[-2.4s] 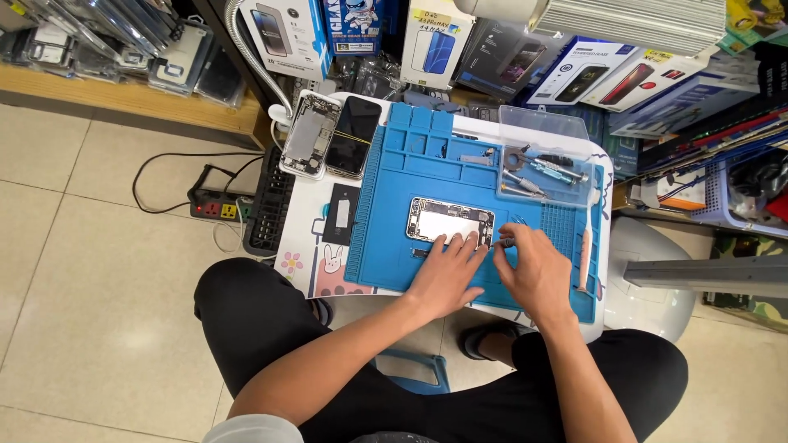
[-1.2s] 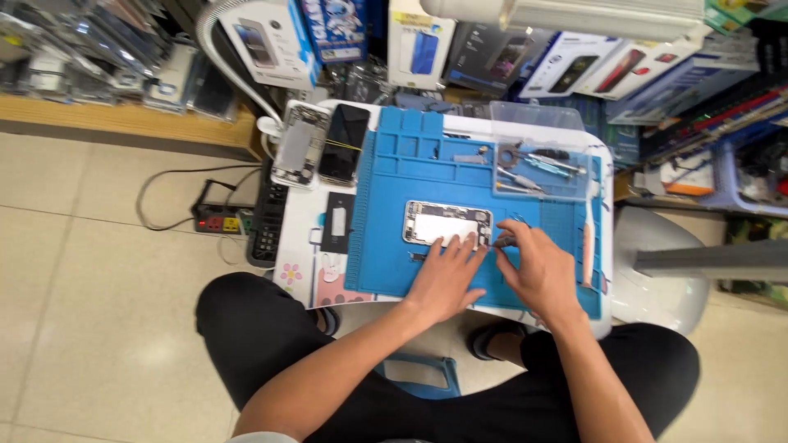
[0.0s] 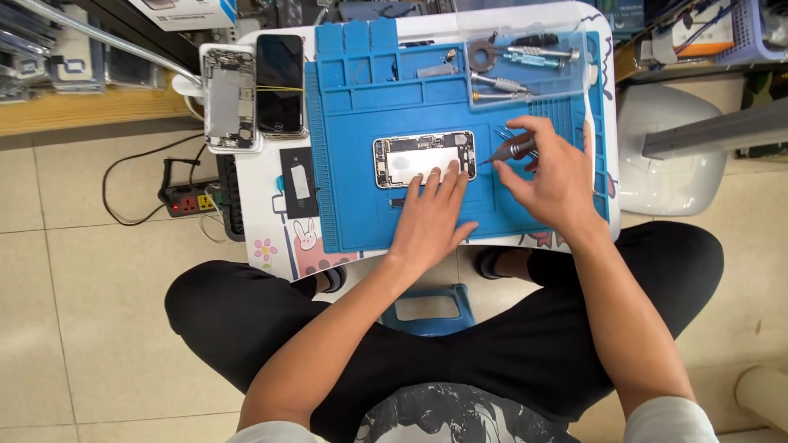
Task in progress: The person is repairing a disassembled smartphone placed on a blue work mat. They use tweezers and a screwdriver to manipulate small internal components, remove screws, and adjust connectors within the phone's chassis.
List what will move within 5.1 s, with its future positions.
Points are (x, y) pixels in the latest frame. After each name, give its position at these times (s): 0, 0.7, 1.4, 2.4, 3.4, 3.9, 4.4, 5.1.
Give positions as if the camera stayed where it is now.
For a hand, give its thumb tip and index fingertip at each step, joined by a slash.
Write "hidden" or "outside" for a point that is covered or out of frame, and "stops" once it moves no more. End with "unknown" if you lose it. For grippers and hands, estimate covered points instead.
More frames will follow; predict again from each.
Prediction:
silver precision screwdriver: (511, 149) (500, 159) (482, 169) (491, 166) (547, 77) (528, 76) stops
metal tweezers: hidden hidden hidden hidden (528, 151) (528, 151) (521, 154) (543, 163)
right hand: (499, 163)/(507, 128) (488, 170)/(494, 134) (476, 170)/(472, 160) (476, 166)/(479, 154) (540, 77)/(551, 67) (534, 77)/(535, 67) (531, 160)/(535, 157) (524, 166)/(520, 160)

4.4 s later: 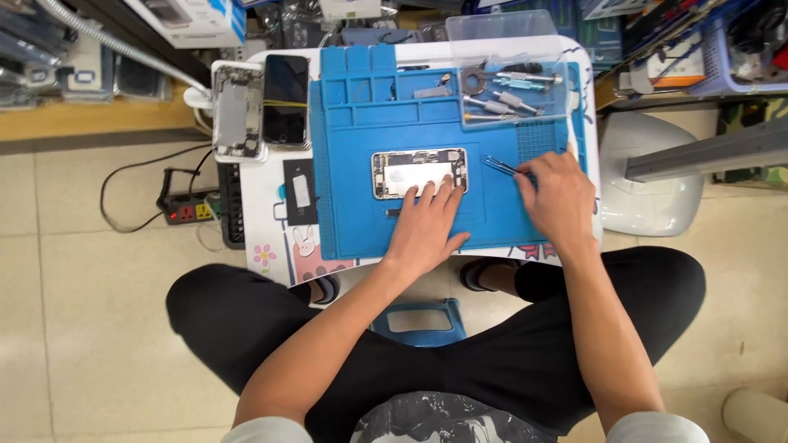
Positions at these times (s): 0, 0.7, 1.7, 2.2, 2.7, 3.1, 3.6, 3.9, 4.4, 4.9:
silver precision screwdriver: (513, 101) (513, 101) (513, 101) (513, 101) (513, 101) (513, 101) (513, 101) (513, 101) (518, 94) (508, 177)
metal tweezers: (510, 170) (530, 178) (480, 186) (472, 185) (481, 183) (508, 174) (509, 180) (495, 167) stops
right hand: (519, 175)/(523, 172) (513, 180)/(509, 175) (474, 189)/(471, 187) (474, 189)/(468, 186) (473, 185)/(469, 187) (494, 177)/(489, 173) (519, 174)/(499, 169) (518, 118)/(518, 117) (521, 103)/(530, 91) (493, 183)/(495, 173)

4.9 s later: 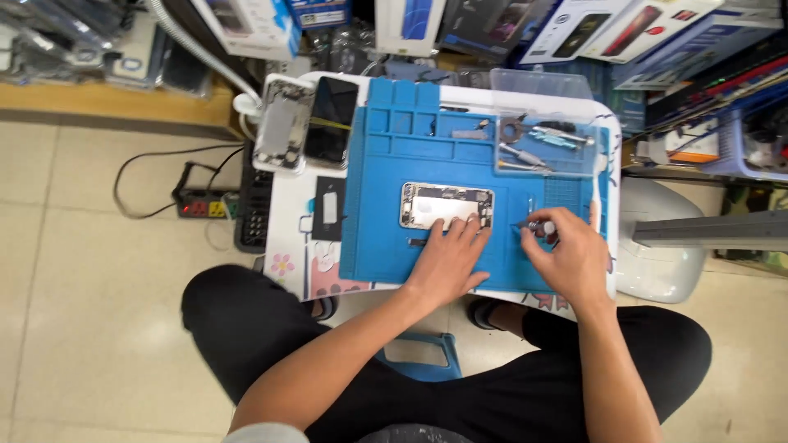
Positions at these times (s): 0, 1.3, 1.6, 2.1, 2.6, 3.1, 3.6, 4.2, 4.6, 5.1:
silver precision screwdriver: (539, 228) (521, 213) (518, 214) (516, 223) (498, 215) (506, 222) (533, 225) (534, 221) (523, 222) (512, 225)
right hand: (523, 231)/(527, 222) (505, 215)/(505, 213) (503, 218)/(504, 212) (501, 223)/(506, 215) (497, 212)/(500, 212) (507, 227)/(505, 215) (519, 221)/(528, 204) (513, 224)/(533, 215) (510, 226)/(525, 218) (501, 227)/(513, 217)

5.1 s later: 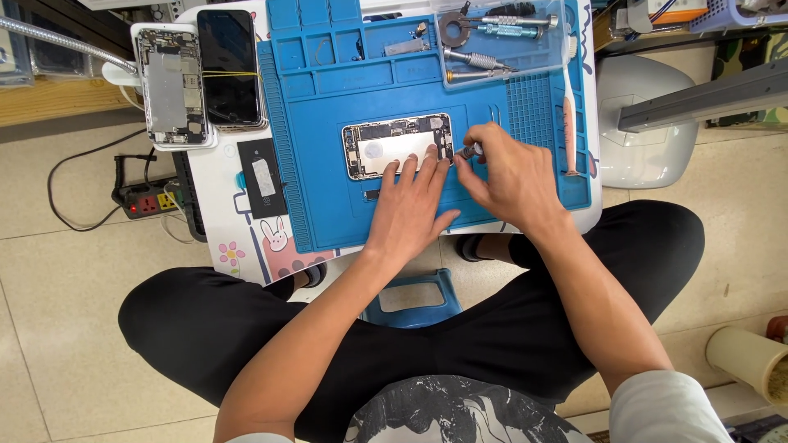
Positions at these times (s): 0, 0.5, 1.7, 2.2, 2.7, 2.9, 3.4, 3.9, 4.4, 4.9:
silver precision screwdriver: (469, 151) (458, 156) (458, 154) (470, 152) (522, 99) (525, 49) (485, 47) (501, 52) stops
metal tweezers: hidden hidden hidden hidden (500, 147) (500, 147) (500, 147) (507, 160) (531, 154) (497, 170)
right hand: (458, 155)/(469, 141) (464, 142)/(461, 134) (465, 150)/(462, 144) (464, 155)/(464, 142) (501, 96)/(517, 94) (509, 49)/(521, 42) (510, 55)/(502, 54) (496, 158)/(486, 150) (508, 157)/(510, 158) (472, 164)/(472, 168)

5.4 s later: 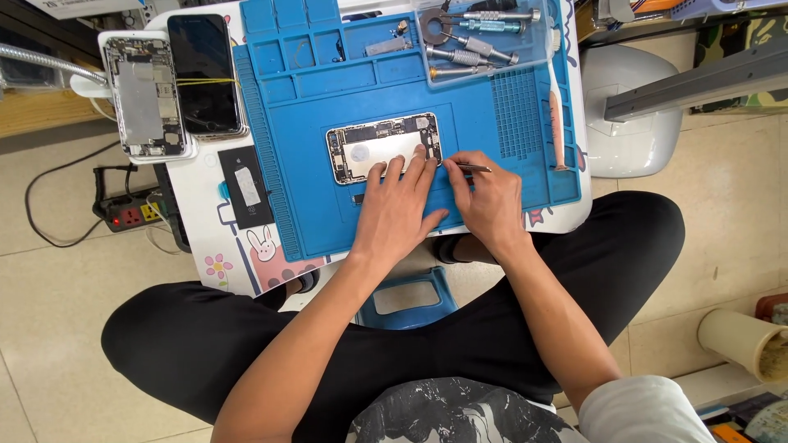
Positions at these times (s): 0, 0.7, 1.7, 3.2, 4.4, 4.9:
metal tweezers: (469, 167) (472, 169) (469, 169) (469, 164) (489, 169) (495, 153)
right hand: (447, 163)/(450, 164) (450, 160)/(449, 163) (446, 160)/(449, 165) (449, 157)/(449, 164) (455, 160)/(452, 161) (482, 175)/(483, 121)

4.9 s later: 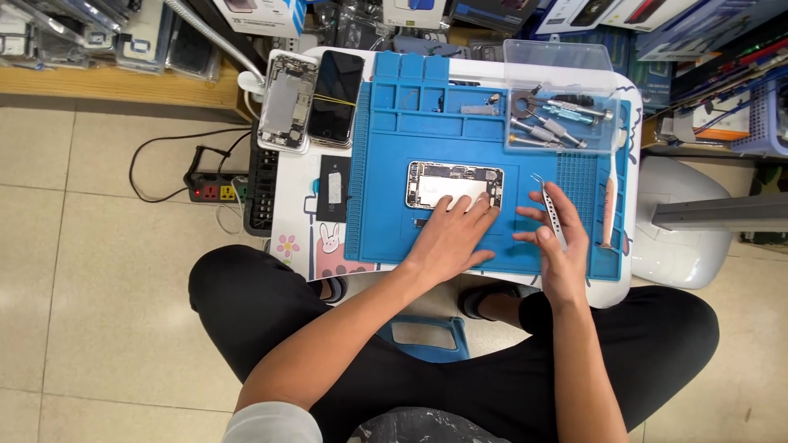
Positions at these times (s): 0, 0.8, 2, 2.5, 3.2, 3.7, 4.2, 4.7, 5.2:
metal tweezers: (553, 214) (528, 225) (519, 223) stops
right hand: (540, 226)/(547, 185) (513, 217)/(510, 215) stops

